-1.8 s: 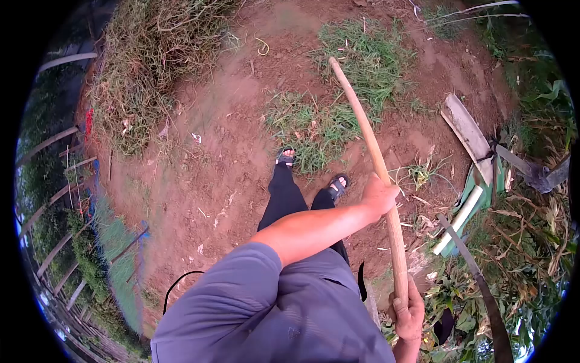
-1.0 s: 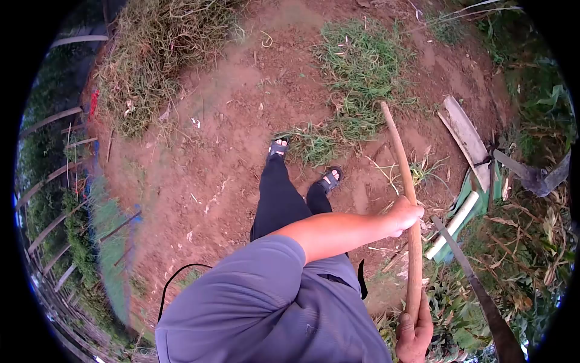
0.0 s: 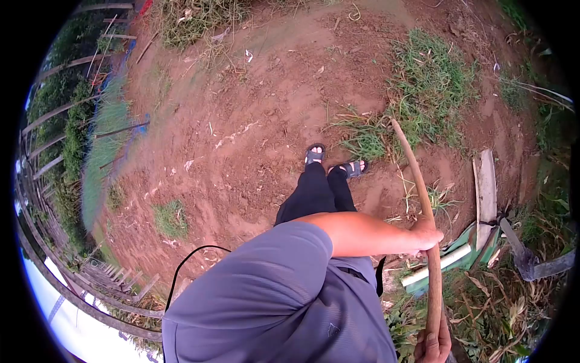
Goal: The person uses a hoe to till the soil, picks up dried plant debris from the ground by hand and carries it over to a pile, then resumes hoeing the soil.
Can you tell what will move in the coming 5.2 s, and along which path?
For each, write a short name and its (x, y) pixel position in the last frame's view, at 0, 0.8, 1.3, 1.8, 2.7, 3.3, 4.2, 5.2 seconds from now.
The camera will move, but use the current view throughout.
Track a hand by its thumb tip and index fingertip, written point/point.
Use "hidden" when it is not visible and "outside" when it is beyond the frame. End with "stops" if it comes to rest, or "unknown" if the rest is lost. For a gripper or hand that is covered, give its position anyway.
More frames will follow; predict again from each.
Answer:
long wooden-handled hoe: (428, 214) (325, 115) (366, 170) (363, 162) (300, 122) (331, 173) (267, 156) (257, 175)
left hand: (439, 235)/(433, 236) (356, 157)/(347, 147) (379, 197)/(375, 197) (373, 168)/(368, 169) (323, 136)/(314, 132) (348, 191)/(341, 191) (290, 170)/(281, 166) (274, 177)/(272, 179)
right hand: (431, 332)/(439, 312) (361, 258)/(372, 241) (374, 276)/(378, 281) (379, 280)/(378, 277) (357, 250)/(361, 231) (360, 275)/(363, 275) (338, 264)/(345, 255) (270, 274)/(276, 271)

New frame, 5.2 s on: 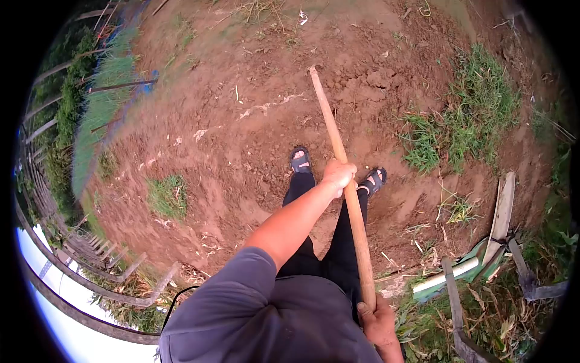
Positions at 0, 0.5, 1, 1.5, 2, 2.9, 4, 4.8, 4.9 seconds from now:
long wooden-handled hoe: (343, 163) (348, 156) (246, 120) (341, 168) (337, 198) (363, 198) (308, 183) (267, 164) (244, 150)
left hand: (357, 169)/(353, 171) (368, 178)/(355, 170) (293, 133)/(275, 124) (360, 177)/(355, 179) (356, 223)/(351, 225) (379, 223)/(371, 221) (329, 195)/(326, 198) (288, 165)/(284, 165) (263, 151)/(258, 152)
right hand: (361, 305)/(365, 300) (372, 309)/(380, 303) (333, 226)/(340, 219) (369, 298)/(370, 299) (363, 338)/(365, 331) (372, 335)/(381, 329) (354, 294)/(363, 293) (323, 288)/(335, 269) (323, 269)/(334, 249)

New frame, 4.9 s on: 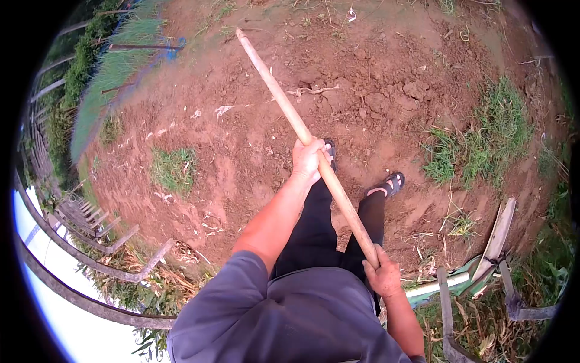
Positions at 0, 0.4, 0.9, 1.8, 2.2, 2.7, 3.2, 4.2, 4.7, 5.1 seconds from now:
long wooden-handled hoe: (304, 134) (233, 115) (286, 148) (162, 133) (276, 150) (211, 161) (198, 160) (153, 171) (177, 178) (177, 194)
left hand: (323, 140)/(317, 139) (256, 116)/(250, 114) (308, 152)/(305, 154) (174, 127)/(168, 122) (294, 154)/(292, 158) (228, 170)/(226, 171) (206, 170)/(205, 168) (159, 180)/(158, 177) (187, 183)/(186, 183) (183, 204)/(183, 200)
right hand: (365, 263)/(376, 245) (322, 215)/(327, 211) (341, 273)/(347, 274) (285, 228)/(290, 209) (338, 232)/(340, 245) (215, 274)/(222, 283) (215, 270)/(228, 270) (188, 247)/(195, 244) (164, 250)/(165, 256) (164, 269)/(168, 273)

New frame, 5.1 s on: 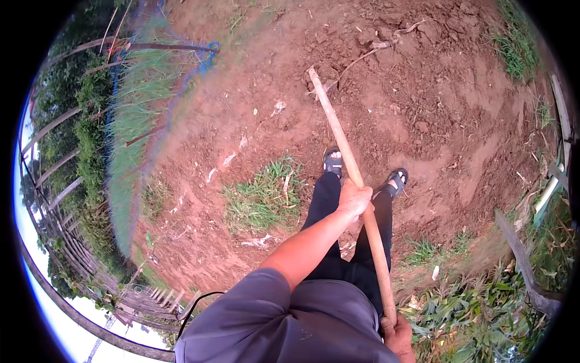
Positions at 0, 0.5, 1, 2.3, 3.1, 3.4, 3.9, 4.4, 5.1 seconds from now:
long wooden-handled hoe: (355, 176) (253, 127) (325, 179) (307, 203) (253, 201) (269, 221) (200, 228) (232, 217) (245, 235)
left hand: (370, 189)/(364, 186) (277, 128)/(263, 127) (344, 187)/(338, 187) (329, 215)/(325, 216) (293, 225)/(285, 223) (298, 233)/(295, 234) (229, 243)/(226, 241) (248, 215)/(248, 215) (254, 243)/(252, 242)
right hand: (383, 317)/(386, 320) (350, 253)/(358, 246) (365, 306)/(375, 310) (368, 313)/(381, 312) (333, 288)/(346, 284) (306, 289)/(321, 286) (272, 271)/(281, 263) (254, 310)/(260, 309) (273, 334)/(278, 331)

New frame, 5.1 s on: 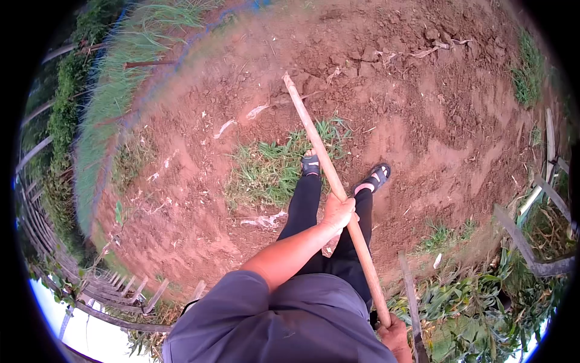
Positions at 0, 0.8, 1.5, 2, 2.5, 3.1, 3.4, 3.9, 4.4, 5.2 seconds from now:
long wooden-handled hoe: (337, 188) (309, 177) (281, 161) (287, 177) (265, 169) (249, 175) (264, 184) (165, 186) (213, 179) (198, 164)
left hand: (355, 199)/(348, 198) (325, 182)/(321, 183) (299, 165)/(293, 166) (302, 181)/(296, 181) (282, 169)/(279, 171) (259, 173)/(255, 175) (286, 188)/(283, 190) (177, 179)/(174, 183) (233, 175)/(231, 177) (208, 177)/(211, 172)
right hand: (376, 324)/(378, 319) (365, 285)/(367, 283) (358, 268)/(361, 265) (353, 271)/(356, 268) (339, 265)/(342, 261) (313, 256)/(317, 255) (343, 266)/(350, 262) (267, 225)/(271, 214) (266, 250)/(268, 249) (296, 217)/(301, 214)

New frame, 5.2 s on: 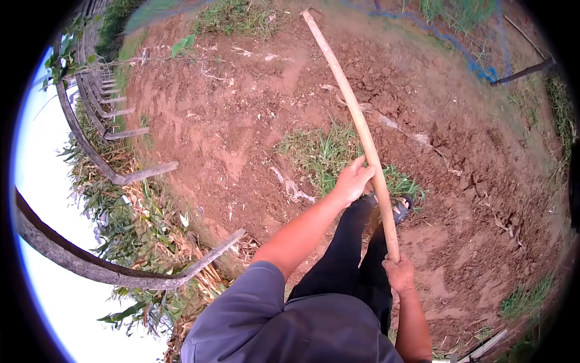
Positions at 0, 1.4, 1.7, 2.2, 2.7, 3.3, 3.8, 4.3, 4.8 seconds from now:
long wooden-handled hoe: (364, 134) (320, 51) (291, 63) (233, 72) (215, 97) (223, 69) (218, 104) (210, 113) (195, 57)
left hand: (371, 164)/(370, 159) (291, 66)/(297, 75) (310, 80)/(308, 92) (238, 87)/(237, 85) (217, 110)/(216, 108) (215, 85)/(218, 81) (222, 112)/(222, 109) (208, 124)/(209, 120) (195, 70)/(197, 65)
right hand: (385, 261)/(386, 260) (291, 114)/(327, 119) (200, 139)/(219, 142) (178, 158)/(191, 160) (158, 142)/(164, 147) (187, 126)/(190, 133) (163, 138)/(164, 143) (155, 153)/(158, 158) (181, 122)/(187, 124)

